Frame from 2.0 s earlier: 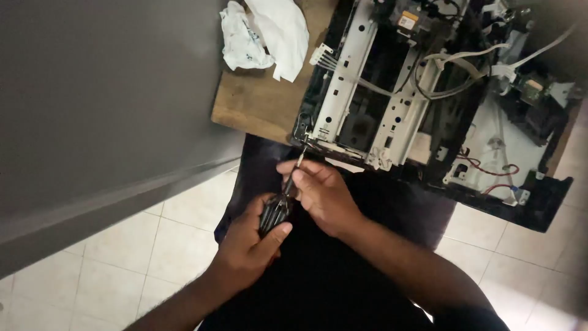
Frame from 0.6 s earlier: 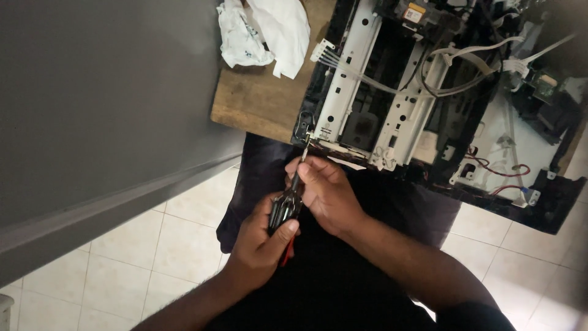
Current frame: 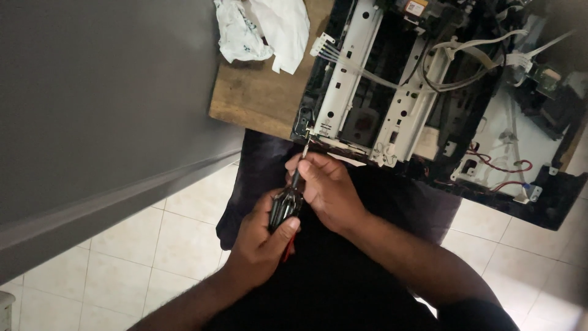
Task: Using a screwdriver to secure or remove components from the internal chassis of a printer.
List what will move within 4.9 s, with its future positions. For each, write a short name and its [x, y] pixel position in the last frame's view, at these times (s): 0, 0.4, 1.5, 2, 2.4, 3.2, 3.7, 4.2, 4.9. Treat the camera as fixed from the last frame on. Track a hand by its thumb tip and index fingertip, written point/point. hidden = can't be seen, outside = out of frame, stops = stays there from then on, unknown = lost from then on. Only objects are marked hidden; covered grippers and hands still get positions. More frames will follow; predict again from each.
left hand: [295, 219]/[293, 196] [295, 219]/[292, 197] [293, 224]/[279, 205] [283, 221]/[307, 219] [289, 224]/[293, 202] [279, 212]/[298, 201] [294, 212]/[303, 209] [270, 200]/[308, 214] [299, 219]/[300, 220]
right hand: [301, 164]/[289, 165] [302, 164]/[289, 166] [297, 168]/[286, 172] [304, 172]/[283, 175] [298, 170]/[287, 173] [296, 171]/[284, 171] [295, 170]/[300, 178] [296, 171]/[284, 174] [292, 172]/[299, 177]

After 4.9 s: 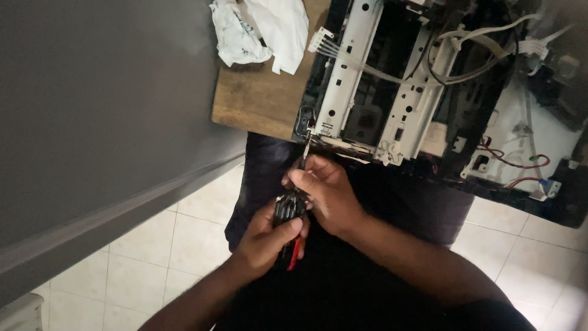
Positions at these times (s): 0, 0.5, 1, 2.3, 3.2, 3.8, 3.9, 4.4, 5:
left hand: [301, 222]/[303, 222] [287, 219]/[312, 210] [300, 230]/[297, 210] [274, 211]/[309, 209] [287, 213]/[303, 206] [297, 213]/[295, 192] [292, 207]/[309, 202] [302, 224]/[289, 205] [300, 220]/[298, 201]
right hand: [293, 174]/[300, 178] [303, 174]/[288, 174] [303, 172]/[293, 172] [297, 176]/[287, 177] [295, 174]/[298, 184] [296, 170]/[289, 174] [303, 173]/[281, 179] [293, 172]/[295, 184] [292, 179]/[291, 186]

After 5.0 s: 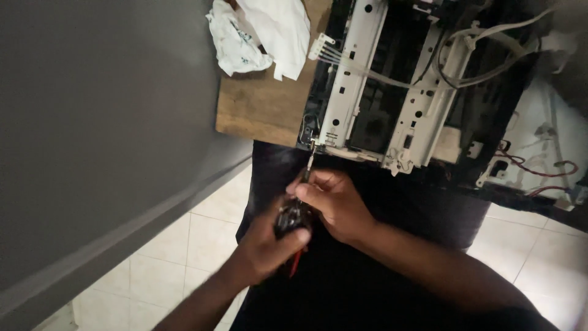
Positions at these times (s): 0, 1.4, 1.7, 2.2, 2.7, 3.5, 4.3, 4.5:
left hand: [305, 230]/[304, 208] [312, 234]/[294, 202] [302, 223]/[303, 216] [297, 216]/[318, 221] [310, 229]/[311, 196] [300, 236]/[315, 236] [305, 235]/[319, 226] [307, 229]/[312, 207]
right hand: [297, 187]/[295, 193] [303, 182]/[294, 183] [296, 178]/[293, 182] [308, 175]/[294, 186] [312, 176]/[292, 181] [302, 180]/[294, 187] [310, 182]/[291, 180] [306, 181]/[301, 182]

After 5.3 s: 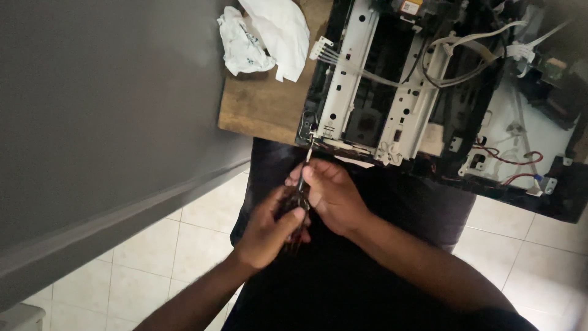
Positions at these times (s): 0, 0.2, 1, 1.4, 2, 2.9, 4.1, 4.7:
left hand: [300, 210]/[306, 198] [312, 219]/[307, 203] [313, 225]/[305, 193] [292, 217]/[315, 217] [290, 220]/[319, 216] [315, 223]/[313, 212] [304, 212]/[312, 208] [295, 216]/[304, 192]
right hand: [306, 167]/[294, 174] [303, 167]/[298, 174] [305, 171]/[300, 175] [304, 177]/[292, 179] [303, 177]/[290, 183] [301, 176]/[303, 184] [304, 171]/[292, 176] [309, 172]/[293, 182]

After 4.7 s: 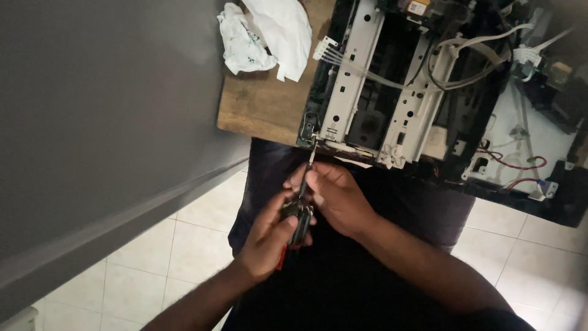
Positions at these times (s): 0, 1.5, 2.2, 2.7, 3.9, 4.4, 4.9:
black and red multi-bit screwdriver: [298, 219] [289, 221] [288, 210] [294, 210] [347, 251] [444, 249] [430, 236]
left hand: [295, 219]/[303, 194] [276, 219]/[306, 211] [296, 216]/[307, 211] [306, 223]/[300, 203] [343, 282]/[361, 232] [310, 155]/[300, 127] [299, 141]/[298, 132]
right hand: [310, 175]/[294, 185] [308, 172]/[292, 173] [303, 174]/[289, 170] [307, 174]/[294, 172] [410, 240]/[405, 250] [533, 222]/[498, 237] [491, 210]/[466, 218]

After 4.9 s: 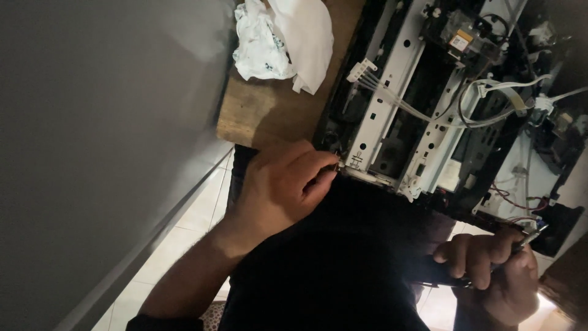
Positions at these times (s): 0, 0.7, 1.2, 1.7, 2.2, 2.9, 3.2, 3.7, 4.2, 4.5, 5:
black and red multi-bit screwdriver: [455, 273] [449, 266] [449, 262] [447, 259] [447, 258] [441, 255] [440, 256] [439, 252] [443, 261] [444, 258] [451, 283]
right hand: [518, 254]/[494, 260] [506, 244]/[484, 252] [505, 240]/[482, 246] [500, 234]/[477, 241] [500, 232]/[476, 242] [489, 228]/[471, 237] [487, 228]/[465, 240] [486, 227]/[463, 239] [488, 239]/[467, 247] [489, 235]/[467, 243] [498, 264]/[476, 270]

